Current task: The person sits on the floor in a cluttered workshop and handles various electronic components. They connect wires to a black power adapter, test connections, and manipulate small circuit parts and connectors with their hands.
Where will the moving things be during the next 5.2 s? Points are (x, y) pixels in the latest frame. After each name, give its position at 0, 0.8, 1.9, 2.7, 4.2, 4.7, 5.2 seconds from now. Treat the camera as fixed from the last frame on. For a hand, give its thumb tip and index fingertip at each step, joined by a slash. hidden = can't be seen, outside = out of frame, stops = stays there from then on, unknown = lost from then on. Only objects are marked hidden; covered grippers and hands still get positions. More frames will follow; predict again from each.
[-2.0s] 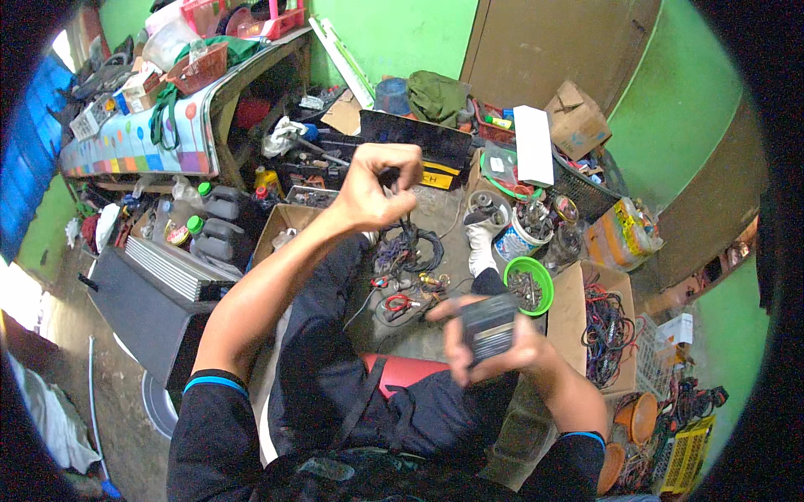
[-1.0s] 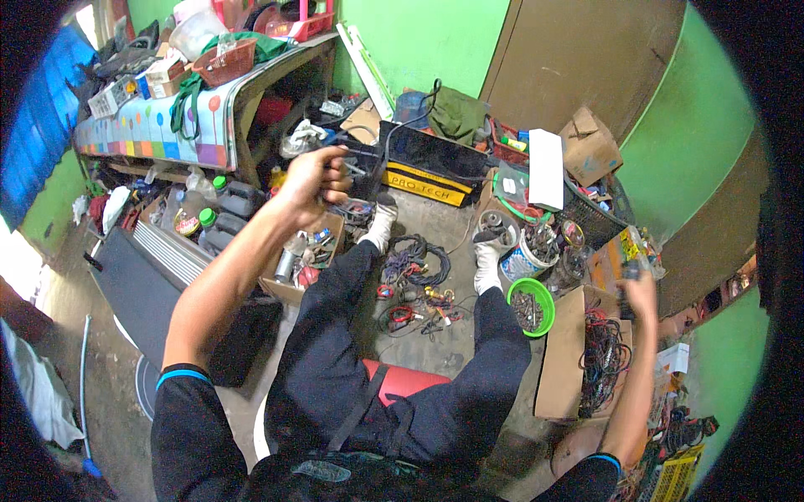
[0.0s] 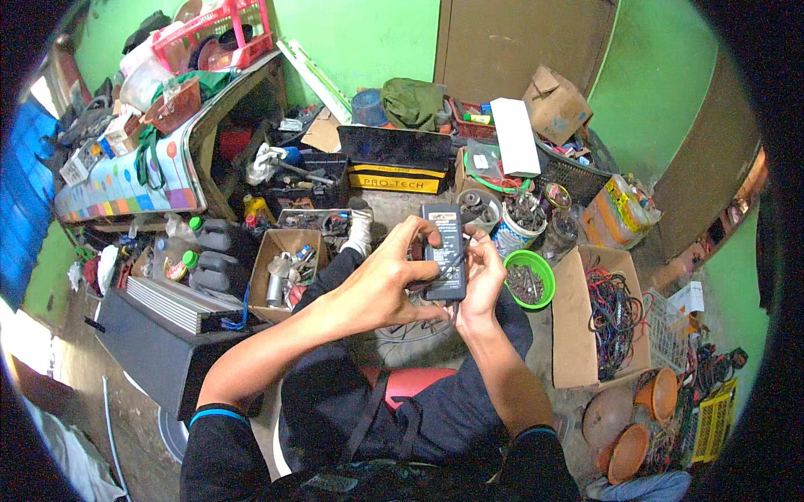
black power adapter with cable: (443, 251) (679, 232) (459, 304) (435, 262) (543, 216) (684, 308) (517, 276)
left hand: (440, 313)/(434, 276) (223, 197)/(227, 198) (334, 120)/(333, 146) (392, 157)/(403, 186) (355, 231)/(352, 231) (199, 187)/(206, 200) (319, 143)/(330, 156)
right hand: (473, 242)/(463, 229) (677, 223)/(667, 242) (468, 333)/(435, 302) (439, 272)/(458, 233) (568, 212)/(560, 221) (711, 297)/(709, 313) (530, 262)/(503, 231)

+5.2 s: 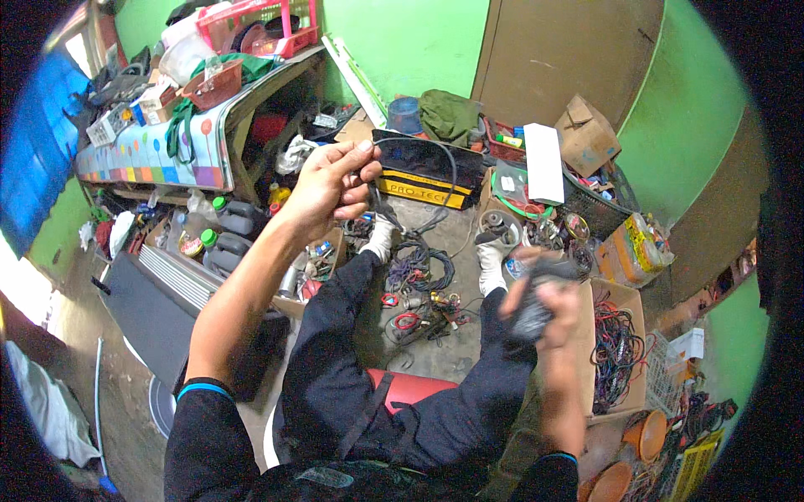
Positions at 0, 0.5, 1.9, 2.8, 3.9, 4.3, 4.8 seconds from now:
black power adapter with cable: (538, 299) (512, 334) (563, 320) (462, 316) (450, 332) (457, 338) (460, 321)
left hand: (367, 144)/(377, 159) (395, 175)/(388, 193) (337, 176)/(345, 193) (422, 224)/(426, 240) (413, 238)/(419, 240) (420, 238)/(425, 240) (426, 254)/(430, 250)
right hand: (551, 287)/(528, 255) (519, 319)/(502, 287) (593, 295)/(572, 278) (459, 315)/(460, 280) (432, 329)/(440, 287) (442, 348)/(444, 293) (457, 331)/(462, 285)

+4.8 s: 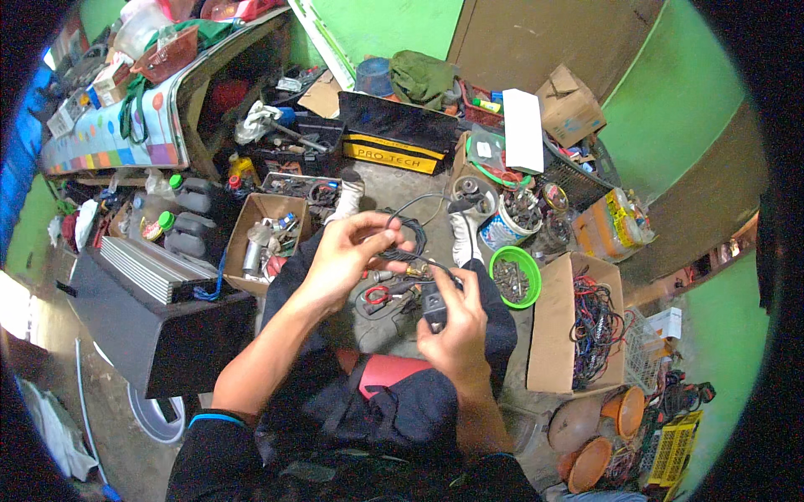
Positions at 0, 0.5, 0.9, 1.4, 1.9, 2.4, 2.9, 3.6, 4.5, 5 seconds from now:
black power adapter with cable: (435, 309) (414, 319) (424, 340) (474, 333) (504, 249) (479, 187) (572, 168) (558, 105) (509, 247) (413, 289)
left hand: (394, 234)/(400, 228) (372, 270)/(382, 261) (388, 251)/(389, 227) (369, 215)/(381, 224) (526, 105)/(525, 92) (493, 56)/(501, 45) (318, 14)/(320, 6) (503, 260)/(524, 126) (507, 13)/(492, 27) (568, 10)/(543, 51)
right hand: (432, 318)/(437, 268) (407, 330)/(413, 282) (406, 345)/(404, 296) (450, 338)/(457, 309) (491, 212)/(529, 156) (486, 129)/(478, 133) (611, 137)/(605, 143) (583, 24)/(566, 35) (540, 214)/(533, 215) (482, 252)/(487, 220)

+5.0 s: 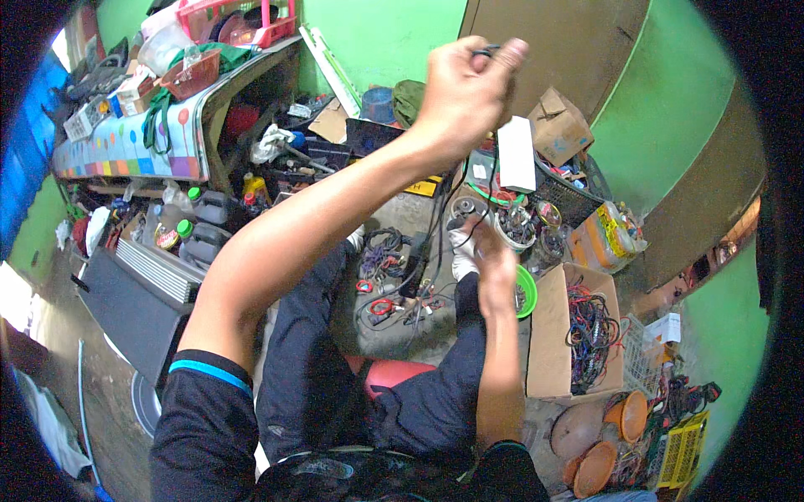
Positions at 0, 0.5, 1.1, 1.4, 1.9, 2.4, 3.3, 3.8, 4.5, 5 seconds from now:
black power adapter with cable: (413, 274) (460, 278) (464, 280) (463, 278) (438, 260) (437, 266) (457, 246) (458, 248) (489, 282) (570, 326)
left hand: (519, 46)/(502, 80) (425, 36)/(418, 56) (430, 235)/(422, 217) (431, 243)/(408, 247) (456, 188)/(453, 197) (470, 208)/(435, 220) (431, 133)/(431, 163) (439, 132)/(438, 157) (517, 257)/(518, 240) (567, 249)/(569, 237)
right hand: (472, 249)/(476, 224) (453, 213)/(449, 219) (459, 226)/(454, 240) (457, 242)/(458, 249) (435, 268)/(443, 236) (424, 281)/(433, 274) (392, 294)/(401, 258) (372, 273)/(379, 257) (501, 276)/(488, 253) (594, 277)/(587, 281)

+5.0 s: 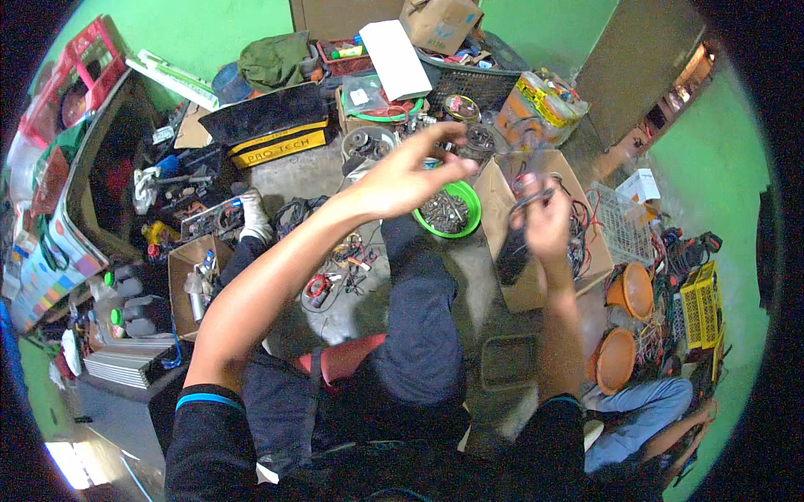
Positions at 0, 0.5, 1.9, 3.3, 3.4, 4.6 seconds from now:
black power adapter with cable: (516, 251) (573, 246) hidden hidden hidden hidden
small red and black wire bundle: (354, 270) (354, 270) (345, 268) (546, 191) (548, 189) hidden
coiled red wire: (317, 287) (317, 287) (315, 282) (292, 252) (292, 251) (296, 246)
thin black cable with plug connector: hidden hidden hidden (354, 271) (354, 271) (327, 279)
left hand: (466, 163)/(467, 142) (261, 244)/(267, 243) (325, 299)/(316, 288) (309, 253)/(300, 248) (308, 253)/(299, 249) (327, 283)/(319, 272)
right hand: (527, 179)/(520, 185) (570, 197)/(575, 189) (347, 271)/(346, 267) (548, 201)/(552, 197) (551, 198)/(555, 194) (367, 256)/(378, 241)

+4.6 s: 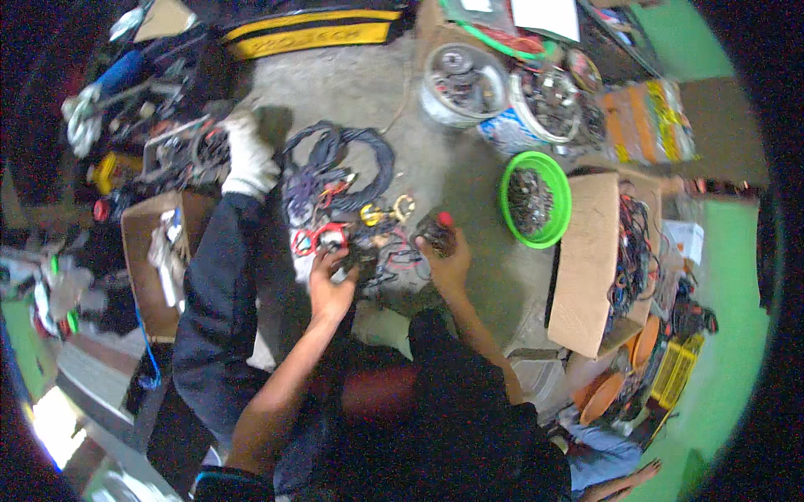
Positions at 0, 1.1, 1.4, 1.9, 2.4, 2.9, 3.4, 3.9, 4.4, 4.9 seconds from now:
small dark part with red cap: (437, 232) (497, 60) (495, 66) (490, 62) hidden hidden hidden hidden hidden hidden
thin black cable with plug connector: (356, 264) (371, 262) (373, 263) (369, 264) (367, 267) (373, 260) (365, 242) (374, 270) hidden hidden
left hand: (356, 270)/(345, 251) (376, 282)/(375, 269) (378, 283)/(378, 270) (375, 284)/(372, 272) (342, 267)/(335, 247) (368, 247)/(361, 235) (345, 235)/(340, 219) (379, 315)/(367, 273) unknown
right hand: (420, 242)/(438, 222) (485, 66)/(506, 62) (483, 72)/(507, 77) (483, 64)/(506, 71) (387, 239)/(385, 228) (374, 264)/(378, 246) (394, 246)/(396, 220) (389, 274)/(383, 257) unknown

